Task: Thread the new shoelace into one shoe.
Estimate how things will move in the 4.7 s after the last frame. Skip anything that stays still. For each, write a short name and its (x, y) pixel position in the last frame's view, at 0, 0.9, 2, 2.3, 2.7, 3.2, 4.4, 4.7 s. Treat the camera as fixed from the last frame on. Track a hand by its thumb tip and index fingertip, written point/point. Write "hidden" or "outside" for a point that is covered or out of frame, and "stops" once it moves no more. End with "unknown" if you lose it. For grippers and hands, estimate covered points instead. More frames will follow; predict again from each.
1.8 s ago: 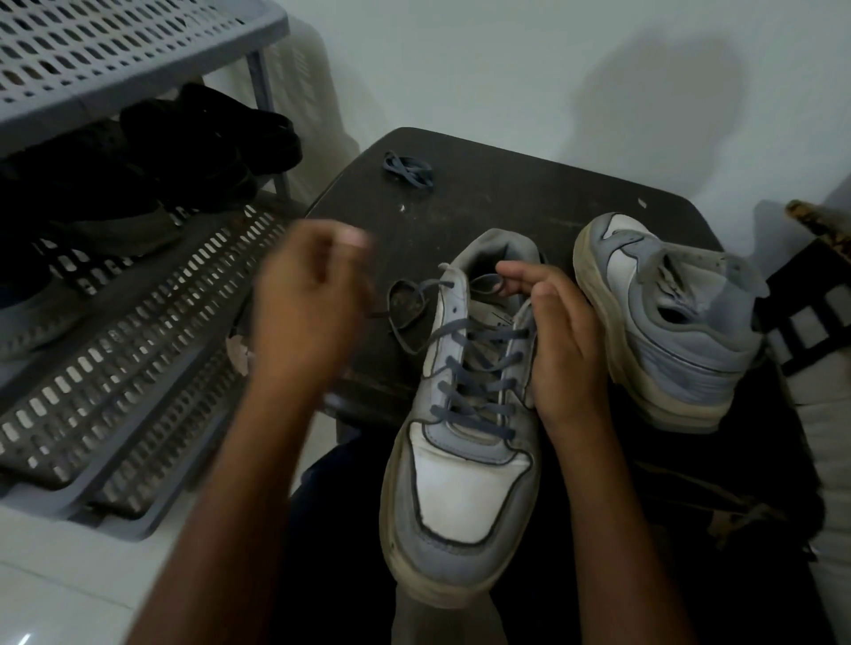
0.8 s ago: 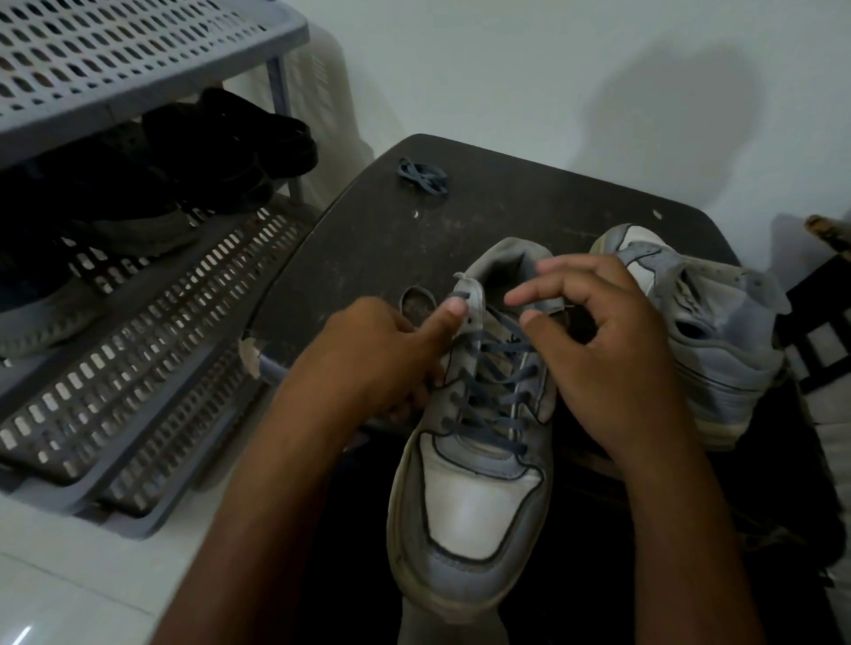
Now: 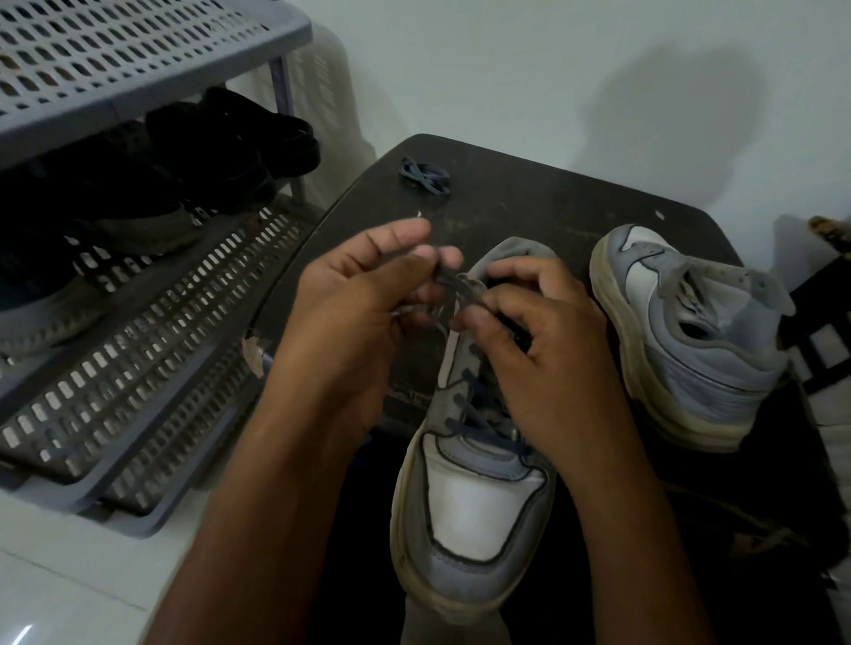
gray shoelace: (480, 379) (486, 374) (491, 378) (486, 386) (488, 386) (488, 386) (513, 388) (506, 384)
left hand: (413, 249)/(420, 225) (429, 248)/(441, 226) (456, 294)/(457, 312) (447, 300)/(446, 318) (463, 305)/(458, 327) (456, 305)/(458, 325) (550, 274)/(555, 282) (539, 286)/(542, 297)
right hand: (472, 308)/(458, 320) (501, 271)/(487, 220) (516, 289)/(515, 292) (484, 331)/(482, 319) (481, 332)/(472, 311) (483, 332)/(479, 320) (550, 278)/(549, 265) (562, 324)/(561, 296)

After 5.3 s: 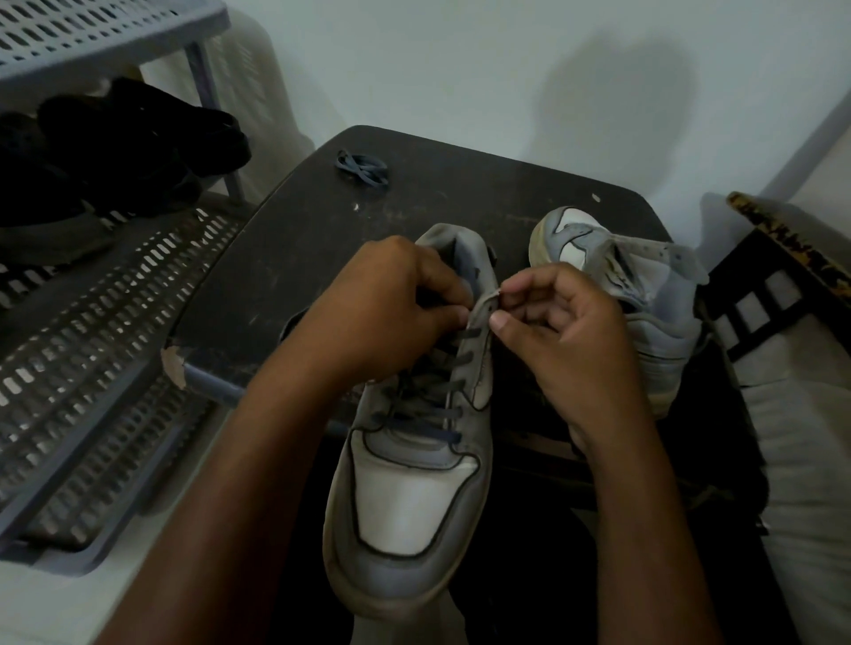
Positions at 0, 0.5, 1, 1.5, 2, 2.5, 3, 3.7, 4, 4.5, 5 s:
gray and white sneaker: (420, 414) (425, 413) (433, 416) (445, 408) (441, 412) (443, 411) (418, 422) hidden hidden hidden hidden
gray shoelace: (432, 378) (436, 374) (437, 378) (453, 367) (443, 369) (449, 368) (437, 425) hidden hidden hidden hidden
left hand: (466, 314)/(481, 319) (495, 303)/(494, 318) (478, 297)/(485, 256) (463, 291)/(474, 256) (437, 268)/(467, 253) (445, 273)/(472, 272) (400, 352)/(393, 365) unknown
right hand: (488, 317)/(502, 293) (492, 314)/(498, 294) (484, 314)/(491, 294) (749, 250)/(754, 248) (644, 238)/(629, 287) (493, 307)/(552, 267) (434, 502)/(488, 362) unknown

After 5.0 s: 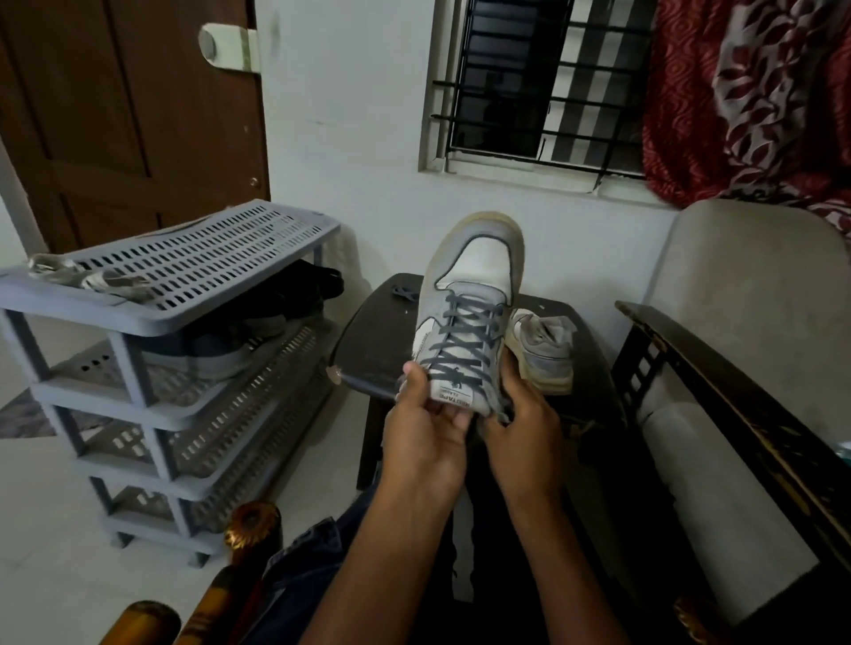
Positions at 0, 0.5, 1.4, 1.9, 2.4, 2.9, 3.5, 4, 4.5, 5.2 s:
gray and white sneaker: (465, 326) (439, 339) (425, 352) stops
gray shoelace: (464, 342) (437, 296) (427, 325) (422, 315) (437, 318) (427, 317) stops
left hand: (418, 361)/(445, 357) (414, 288)/(441, 300) (396, 353)/(396, 346) (407, 309)/(409, 314) (426, 330)/(424, 332) (420, 340)/(406, 326) (414, 341)/(405, 337) (425, 344)/(406, 334) (414, 340)/(405, 328) (409, 338)/(404, 330)
right hand: (485, 409)/(501, 345) (454, 327)/(466, 334) (426, 298)/(414, 296) (441, 328)/(430, 323) (456, 328)/(449, 320) (431, 321)/(433, 321) (452, 330)/(448, 323) (442, 328)/(440, 328) (446, 327)/(444, 328) (449, 329)/(443, 327)

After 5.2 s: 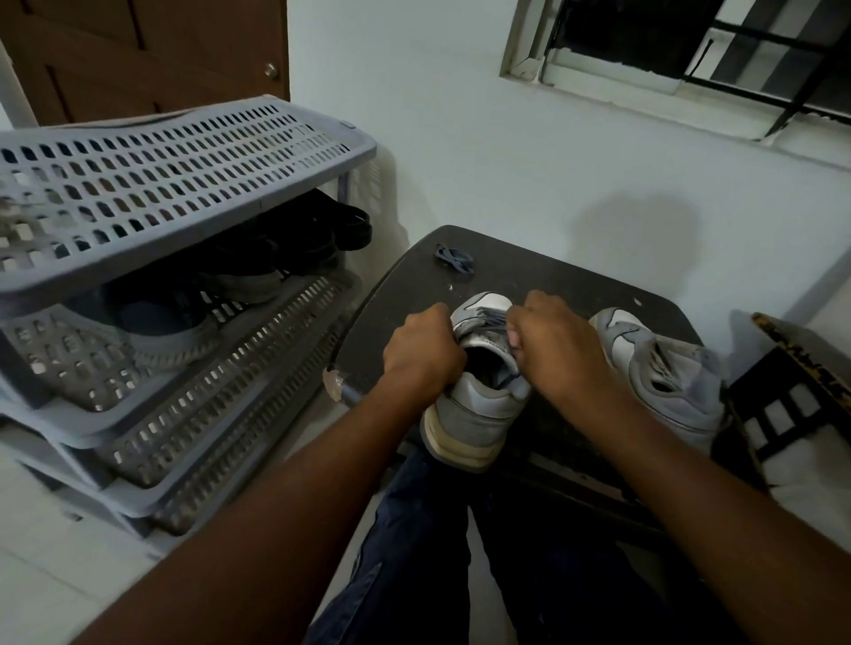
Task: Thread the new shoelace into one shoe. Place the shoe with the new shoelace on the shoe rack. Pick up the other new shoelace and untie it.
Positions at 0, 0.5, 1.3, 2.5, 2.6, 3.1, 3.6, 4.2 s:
gray and white sneaker: (477, 383) (475, 382) (447, 330) (59, 138) stops
gray shoelace: (484, 322) (484, 322) (435, 273) (18, 77) stops
gray shoelace: (453, 258) (453, 258) (453, 258) (453, 258) (453, 258) (453, 258) (453, 257) (497, 307)
left hand: (454, 350)/(448, 334) (461, 353)/(438, 337) (247, 233)/(240, 215) (63, 225)/(40, 104) (60, 226)/(43, 110) (427, 321)/(429, 272) (462, 322)/(460, 292) (503, 197)/(518, 215)
right hand: (520, 346)/(512, 342) (495, 329)/(491, 325) (422, 363)/(473, 354) (152, 189)/(187, 105) (223, 214)/(255, 133) (445, 303)/(457, 279) (446, 281)/(453, 272) (533, 210)/(513, 196)

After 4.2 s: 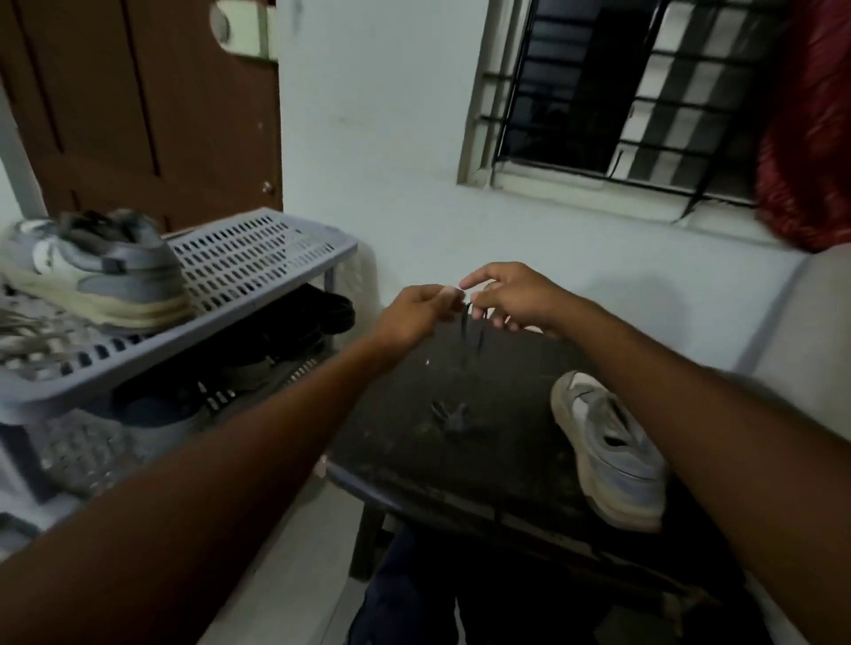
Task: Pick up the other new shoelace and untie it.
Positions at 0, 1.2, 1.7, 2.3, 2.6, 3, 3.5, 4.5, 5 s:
gray shoelace: (459, 379) hidden hidden hidden hidden outside outside hidden hidden

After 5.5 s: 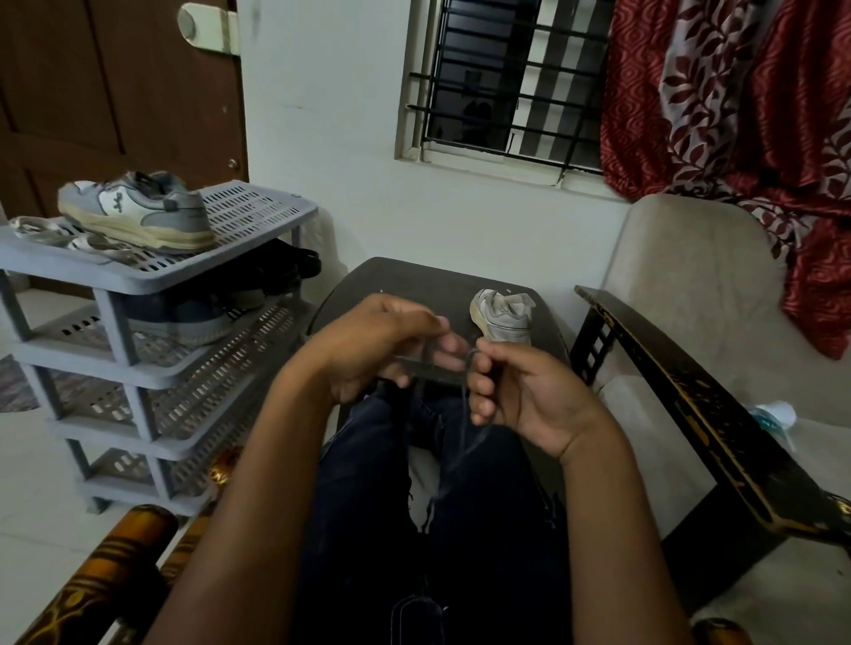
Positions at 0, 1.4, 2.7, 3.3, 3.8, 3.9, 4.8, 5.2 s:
gray shoelace: (441, 446) (410, 447) (413, 462) (407, 463) (383, 446) (375, 452) (373, 446) (407, 470)
left hand: (440, 329)/(447, 356) (466, 335)/(468, 363) (460, 331)/(458, 354) (465, 326)/(465, 357) (382, 293)/(390, 318) (411, 304)/(420, 336) (376, 310)/(388, 328) (430, 291)/(438, 304)
right hand: (474, 343)/(483, 369) (471, 333)/(469, 365) (464, 333)/(457, 373) (476, 325)/(480, 366) (512, 313)/(525, 354) (496, 318)/(509, 359) (558, 287)/(560, 326) (550, 289)/(540, 282)

